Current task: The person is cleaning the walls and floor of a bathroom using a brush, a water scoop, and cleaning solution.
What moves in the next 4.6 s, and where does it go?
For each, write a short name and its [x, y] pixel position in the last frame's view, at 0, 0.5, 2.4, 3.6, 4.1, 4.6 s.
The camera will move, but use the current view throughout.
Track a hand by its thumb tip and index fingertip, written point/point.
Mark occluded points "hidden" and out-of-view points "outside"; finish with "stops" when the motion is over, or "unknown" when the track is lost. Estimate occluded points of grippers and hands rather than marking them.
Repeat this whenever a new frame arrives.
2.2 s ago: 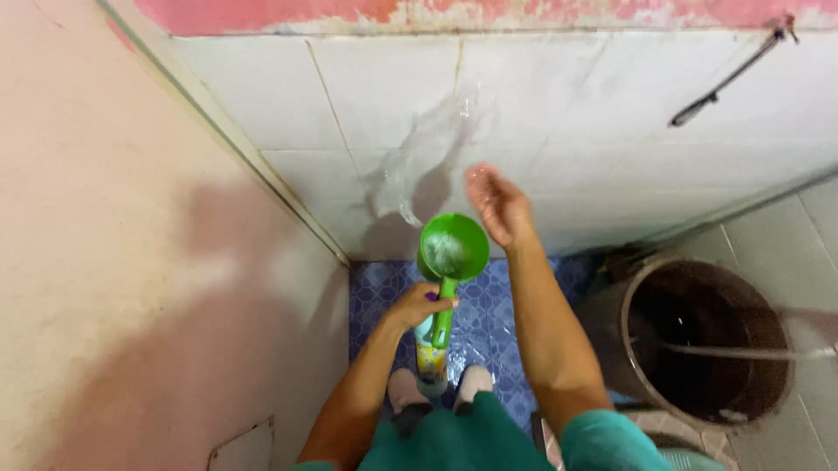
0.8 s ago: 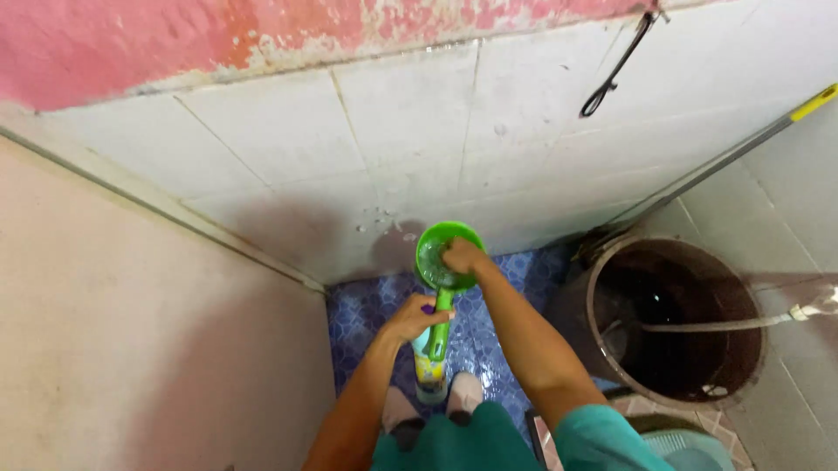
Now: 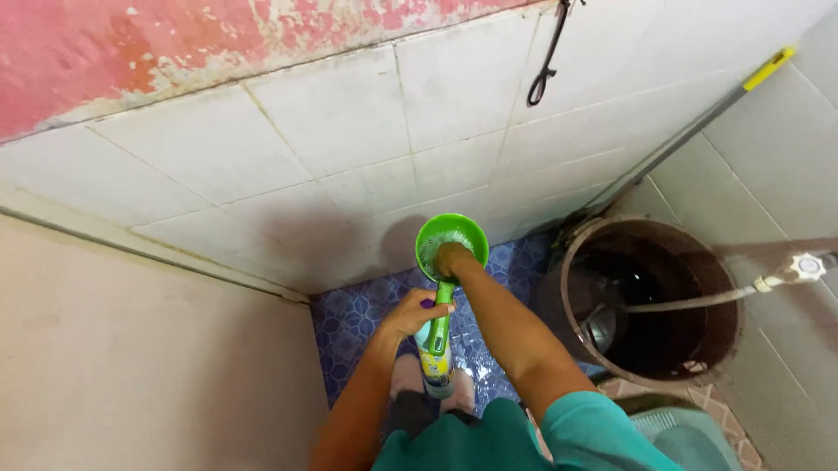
green plastic water scoop: [449, 259] [455, 236] [483, 229] [525, 204] [516, 198] [527, 201]
light blue cleaner bottle with yellow and purple label: [435, 362] [416, 331] [427, 298] [467, 266] [457, 255] [462, 253]
purple bottle cap: [428, 304] [425, 275] [449, 250] [490, 224] [485, 214] [493, 215]
left hand: [457, 312]/[449, 313] [449, 291]/[440, 293] [471, 263]/[460, 265] [510, 237]/[500, 239] [504, 229]/[495, 233] [512, 229]/[503, 232]
right hand: [438, 262]/[445, 265] [449, 243]/[451, 245] [543, 147]/[530, 137] [499, 231]/[501, 236] [541, 180]/[526, 182] [593, 156]/[590, 142]

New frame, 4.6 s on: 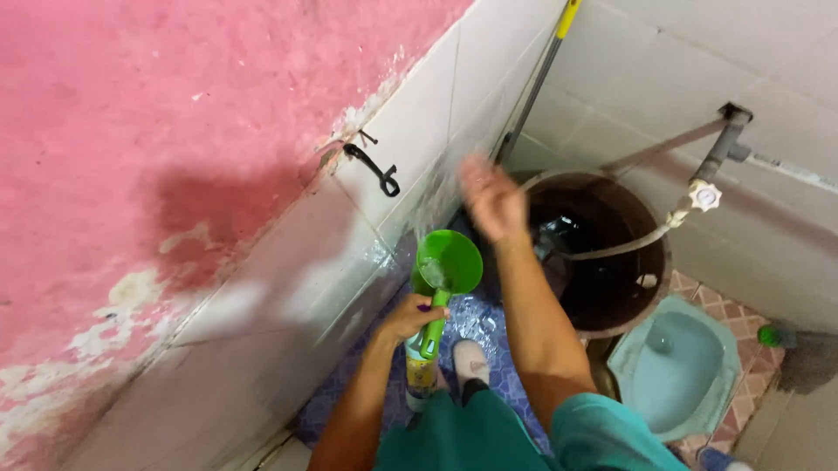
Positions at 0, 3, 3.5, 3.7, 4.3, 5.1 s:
green plastic water scoop: [446, 272] [435, 270] [448, 279] [436, 282] [442, 289] [445, 286]
light blue cleaner bottle with yellow and purple label: [420, 370] [407, 371] [411, 377] [405, 383] [398, 386] [405, 388]
left hand: [451, 311]/[444, 318] [442, 310]/[431, 321] [447, 323]/[436, 331] [442, 318]/[433, 328] [444, 326]/[429, 336] [444, 324]/[434, 336]
right hand: [479, 190]/[468, 177] [453, 198]/[440, 197] [436, 286]/[438, 287] [460, 208]/[446, 202] [425, 300]/[429, 309] [442, 296]/[442, 295]

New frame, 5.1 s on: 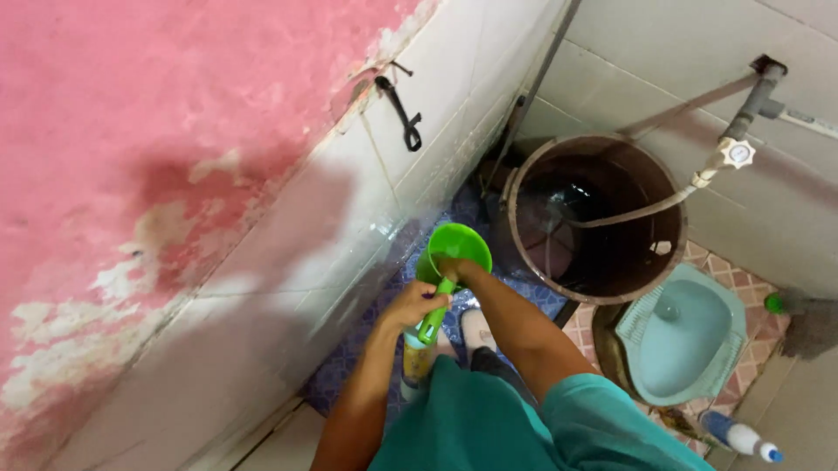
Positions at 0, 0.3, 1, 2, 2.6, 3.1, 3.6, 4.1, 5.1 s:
green plastic water scoop: [454, 260] [436, 274] [406, 367] outside outside outside outside [395, 453] [388, 463]
light blue cleaner bottle with yellow and purple label: [416, 362] [438, 375] [457, 437] outside outside outside outside [346, 433] [324, 414]
purple bottle cap: hidden hidden hidden hidden hidden hidden outside [326, 405] [297, 398]
left hand: [454, 299]/[444, 310] [448, 302]/[444, 313] [439, 358]/[441, 368] [387, 460]/[391, 465] outside [372, 451]/[381, 457] [367, 461]/[371, 466] [334, 398]/[322, 393] [303, 390]/[299, 386]
right hand: [449, 271]/[448, 269] [455, 190]/[447, 195] [389, 248]/[371, 257] [367, 378]/[372, 378] [294, 374]/[300, 389] outside/[350, 464] [342, 450]/[343, 447] [407, 430]/[406, 423] [426, 431]/[425, 430]

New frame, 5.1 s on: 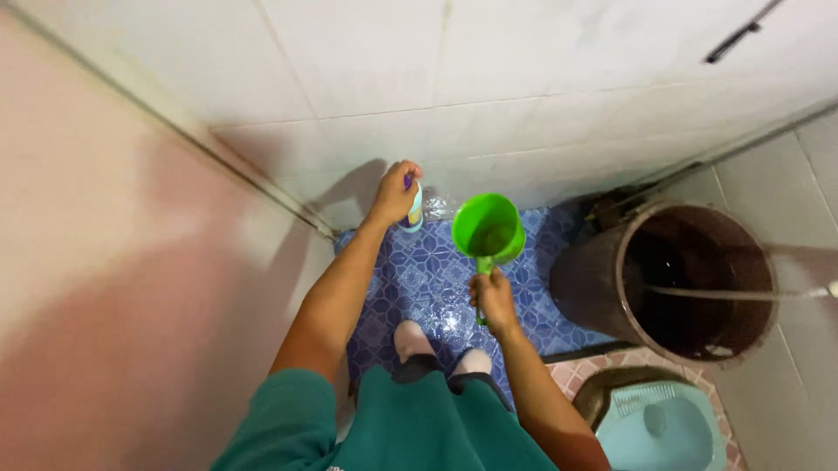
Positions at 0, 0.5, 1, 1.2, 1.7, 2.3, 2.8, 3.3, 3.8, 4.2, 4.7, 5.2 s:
green plastic water scoop: [488, 234] [485, 223] [583, 295] [595, 335] [596, 408] outside outside outside outside outside hidden hidden
light blue cleaner bottle with yellow and purple label: [412, 208] [475, 252] [546, 302] [558, 334] [607, 409] outside outside outside outside outside [635, 404] [535, 276]
purple bottle cap: [409, 181] [473, 232] [547, 289] [561, 323] [608, 388] outside outside outside outside outside [649, 377] [513, 243]
left hand: [415, 179]/[419, 172] [491, 221]/[495, 217] [554, 296]/[563, 291] [567, 327]/[579, 323] [610, 408]/[616, 397] outside outside outside outside outside [635, 382]/[681, 383] [518, 259]/[541, 232]
right hand: [477, 276]/[473, 277] [507, 298]/[515, 270] [590, 360]/[584, 362] [601, 397]/[595, 401] [590, 459]/[589, 463] outside outside outside outside outside [582, 412]/[637, 379] [515, 313]/[531, 258]

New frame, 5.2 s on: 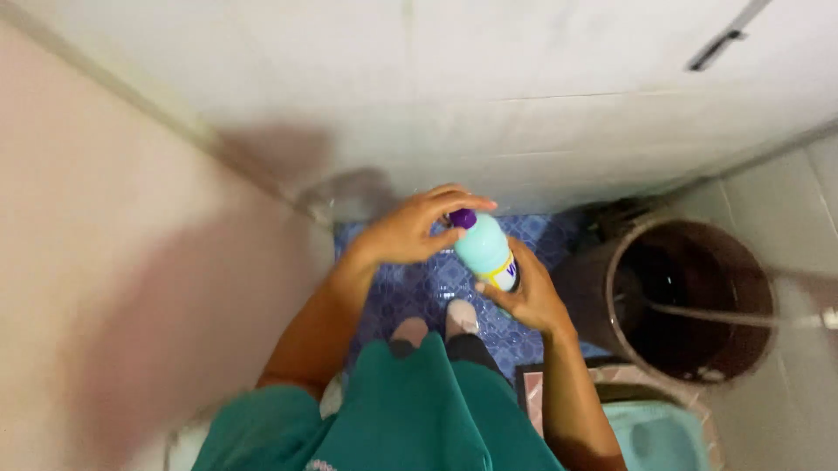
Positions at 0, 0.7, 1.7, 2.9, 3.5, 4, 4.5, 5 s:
light blue cleaner bottle with yellow and purple label: [488, 255] [471, 236] [372, 246] [180, 164] [354, 160] [396, 148] [429, 186] [414, 166]
purple bottle cap: [462, 218] hidden [313, 227] [148, 285] [219, 211] [221, 212] [237, 214] [295, 198]
left hand: [467, 234]/[489, 208] [471, 242]/[485, 228] [307, 223]/[323, 211] [202, 282]/[115, 235] [235, 191]/[237, 191] [236, 192]/[239, 190] [253, 196]/[255, 196] [311, 184]/[310, 186]
right hand: [473, 293]/[492, 241] [450, 262]/[461, 210] [369, 223]/[364, 229] [173, 106]/[168, 142] [345, 124]/[334, 140] [359, 137]/[344, 148] [424, 165]/[416, 172] [412, 131]/[397, 139]

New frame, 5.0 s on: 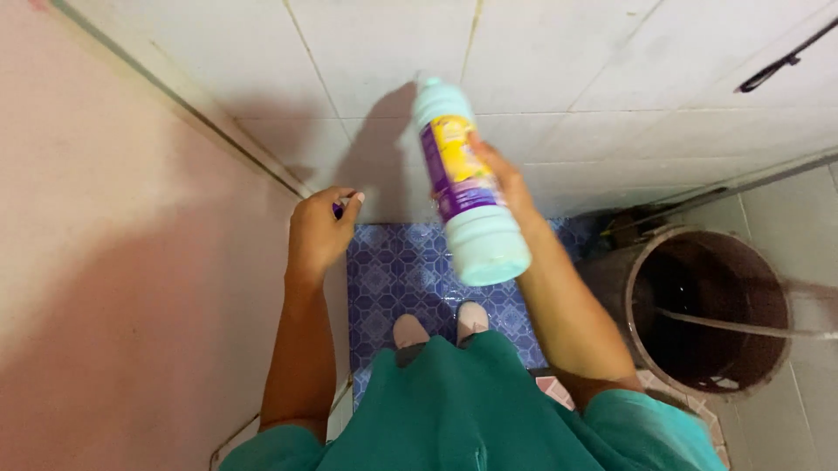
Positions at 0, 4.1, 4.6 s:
light blue cleaner bottle with yellow and purple label: [465, 179] [762, 163] [714, 248]
left hand: [357, 194]/[353, 195] [471, 193]/[460, 195] [514, 219]/[506, 207]
right hand: [467, 145]/[446, 150] [705, 175]/[745, 138] [694, 260]/[728, 231]

